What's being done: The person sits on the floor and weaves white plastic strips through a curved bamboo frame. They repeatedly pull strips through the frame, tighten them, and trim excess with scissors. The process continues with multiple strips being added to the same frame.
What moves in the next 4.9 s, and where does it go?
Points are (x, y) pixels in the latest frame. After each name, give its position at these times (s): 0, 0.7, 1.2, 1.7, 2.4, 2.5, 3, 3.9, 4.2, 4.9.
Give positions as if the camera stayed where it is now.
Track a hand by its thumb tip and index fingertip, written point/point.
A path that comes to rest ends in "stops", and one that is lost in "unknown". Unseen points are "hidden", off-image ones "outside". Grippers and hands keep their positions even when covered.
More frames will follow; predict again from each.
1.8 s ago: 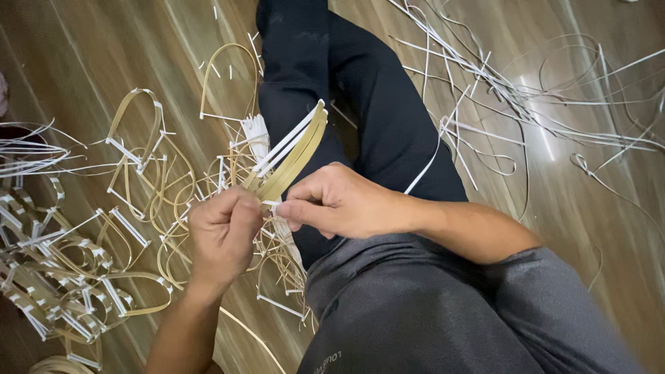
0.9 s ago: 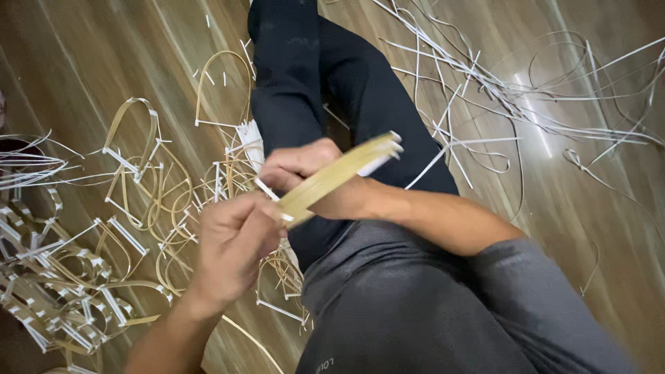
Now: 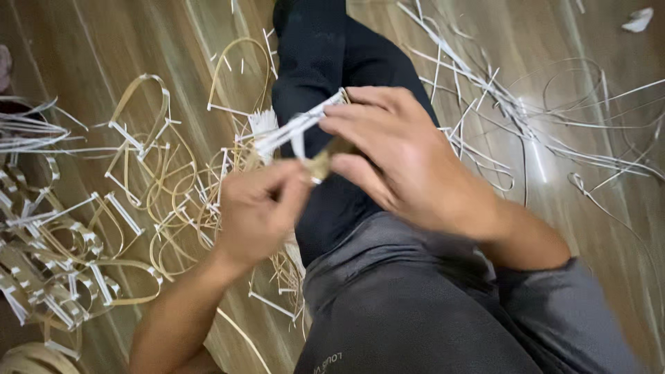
curved bamboo frame with white crossbars: (317, 158) (338, 183) (298, 126) (290, 132) (306, 148) (306, 148) (59, 111) (258, 131) (332, 168) (218, 136)
long white plastic strip: (298, 140) (307, 136) (282, 199) (367, 132) (365, 126) (365, 126) (308, 134) (387, 162) (258, 170) (382, 163)
left hand: (302, 174)/(311, 175) (330, 193)/(337, 186) (260, 144)/(273, 161) (244, 163)/(253, 181) (260, 175)/(267, 189) (258, 174)/(264, 189) (54, 127)/(65, 139) (230, 179)/(242, 194) (275, 195)/(292, 211) (299, 200)/(291, 205)
right hand: (334, 172)/(327, 127) (321, 179)/(321, 181) (301, 219)/(299, 213) (286, 232)/(287, 226) (285, 206)/(286, 197) (286, 207)/(285, 198) (444, 104)/(459, 92) (286, 201)/(282, 211) (251, 148)/(249, 148) (286, 212)/(282, 176)

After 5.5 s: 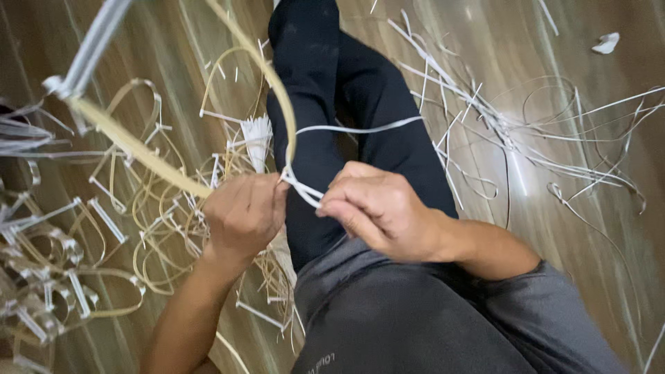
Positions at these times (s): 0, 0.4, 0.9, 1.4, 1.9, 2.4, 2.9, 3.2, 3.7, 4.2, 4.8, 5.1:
curved bamboo frame with white crossbars: (171, 140) (304, 144) (69, 84) (267, 128) (326, 162) (266, 113) (243, 99) (159, 79) (290, 135) (334, 176) (283, 129) (209, 90)
long white plastic strip: (327, 129) (305, 109) (302, 144) (376, 137) (248, 163) (371, 122) (231, 188) (329, 170) (325, 244) (334, 226) (296, 172) (78, 94)
left hand: (284, 177)/(273, 181) (257, 180)/(259, 195) (78, 93)/(87, 117) (249, 172)/(243, 183) (268, 200)/(280, 206) (296, 183)/(294, 189) (208, 131)/(209, 145) (146, 103)/(153, 125) (255, 181)/(259, 187) (278, 200)/(293, 211) (301, 199)/(311, 198) (202, 127)/(208, 134)
right hand: (329, 208)/(325, 209) (304, 191)/(298, 196) (374, 222)/(373, 207) (280, 190)/(276, 197) (245, 151)/(240, 140) (293, 205)/(292, 191) (297, 217)/(284, 211) (331, 250)/(323, 230) (281, 183)/(271, 187) (259, 175)/(242, 164) (294, 192)/(282, 126) (307, 222)/(287, 161)

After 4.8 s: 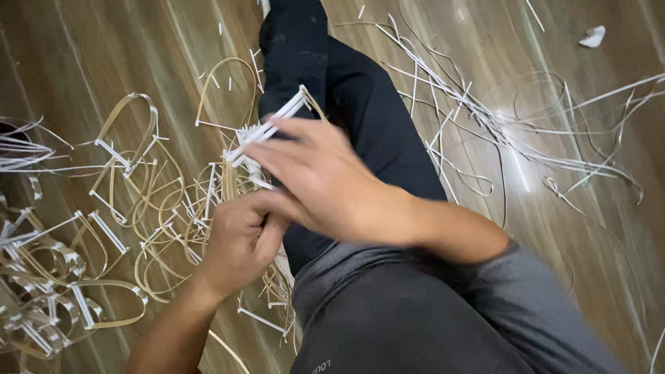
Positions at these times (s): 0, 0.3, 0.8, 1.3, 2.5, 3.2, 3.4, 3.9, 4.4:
curved bamboo frame with white crossbars: (260, 140) (187, 105) (232, 115) (247, 129) (274, 150) (276, 138) (272, 139) (261, 169) (262, 139)
long white plastic strip: (262, 184) (56, 116) (175, 150) (270, 167) (288, 213) (226, 141) (218, 139) (229, 119) (268, 143)
left hand: (280, 208)/(290, 207) (182, 141)/(188, 148) (244, 188)/(249, 180) (206, 158)/(213, 171) (238, 180)/(243, 181) (236, 160)/(248, 170) (233, 161)/(246, 171) (243, 165)/(250, 176) (230, 150)/(244, 158)
right hand: (263, 203)/(244, 141) (282, 232)/(260, 172) (228, 189)/(204, 150) (290, 215)/(279, 188) (271, 199)/(261, 217) (226, 141)/(216, 138) (278, 193)/(271, 171) (234, 140)/(213, 99) (287, 141)/(261, 111)

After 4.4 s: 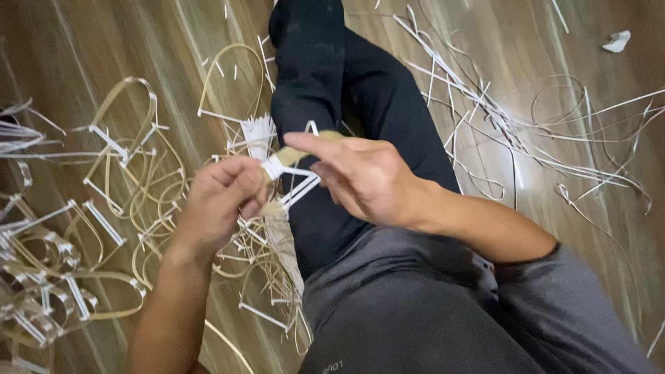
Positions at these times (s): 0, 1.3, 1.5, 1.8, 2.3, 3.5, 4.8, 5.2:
curved bamboo frame with white crossbars: (288, 158) (313, 154) (312, 159) (308, 148) (307, 155) (315, 159) (320, 160) (316, 167)
long white plastic strip: (303, 172) (334, 131) (336, 136) (338, 135) (329, 125) (269, 132) (300, 208) (310, 177)
left hand: (254, 170)/(268, 177) (298, 175)/(287, 160) (303, 180)/(294, 158) (301, 160)/(290, 148) (296, 168)/(286, 155) (310, 172)/(294, 161) (282, 177)/(288, 193) (279, 182)/(282, 180)
right hand: (321, 167)/(299, 140) (336, 177)/(333, 174) (323, 176)/(320, 175) (325, 172)/(320, 161) (381, 104)/(380, 61) (297, 165)/(292, 97) (298, 233)/(310, 211) (299, 206)/(306, 187)

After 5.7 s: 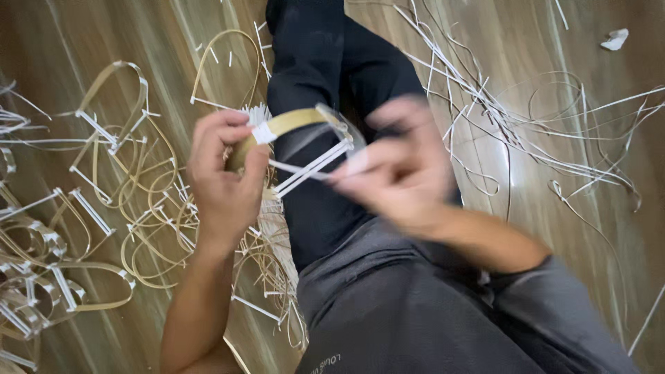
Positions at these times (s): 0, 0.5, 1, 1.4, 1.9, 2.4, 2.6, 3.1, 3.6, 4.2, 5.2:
curved bamboo frame with white crossbars: (286, 125) (303, 139) (307, 160) (313, 170) (312, 167) (268, 183) (291, 147) (317, 151) (279, 137) (347, 186) (313, 203)
long white plastic strip: (306, 172) (362, 118) (342, 49) (343, 51) (272, 153) (311, 113) (435, 192) (392, 196) (367, 152) (567, 304) (544, 233)
left hand: (263, 145)/(252, 132) (283, 160)/(269, 144) (286, 176)/(275, 162) (298, 180)/(282, 168) (294, 188)/(274, 177) (282, 178)/(263, 164) (268, 171)/(252, 161) (302, 168)/(288, 158) (240, 161)/(229, 158) (325, 202)/(313, 185) (328, 199)/(319, 185)
right hand: (365, 186)/(390, 134) (341, 81)/(372, 16) (259, 165)/(236, 153) (279, 192)/(255, 187) (263, 142)/(234, 95) (315, 204)/(295, 176) (433, 181)/(436, 127) (475, 149)/(478, 72) (422, 153)/(410, 111) (436, 86)/(440, 78) (344, 189)/(344, 175)

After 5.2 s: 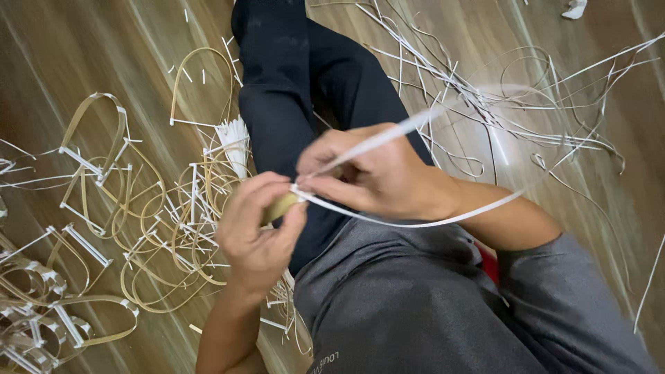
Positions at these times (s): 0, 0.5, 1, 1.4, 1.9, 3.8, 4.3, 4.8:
curved bamboo frame with white crossbars: (283, 204) (306, 182) (314, 170) (312, 167) (312, 166) (303, 184) (298, 182) (305, 181)
long white plastic strip: (499, 201) (503, 226) (500, 225) (501, 217) (510, 196) (388, 253) (263, 112) hidden
left hand: (298, 198)/(285, 185) (295, 200)/(277, 187) (306, 188)/(290, 174) (309, 180)/(291, 166) (310, 179)/(292, 166) (297, 195)/(285, 184) (290, 192)/(276, 180) (295, 196)/(282, 187)
right hand: (307, 186)/(305, 171) (317, 202)/(319, 192) (318, 185)/(328, 176) (323, 182)/(327, 171) (330, 177)/(347, 156) (284, 149)/(269, 119) (312, 91)/(299, 51) unknown

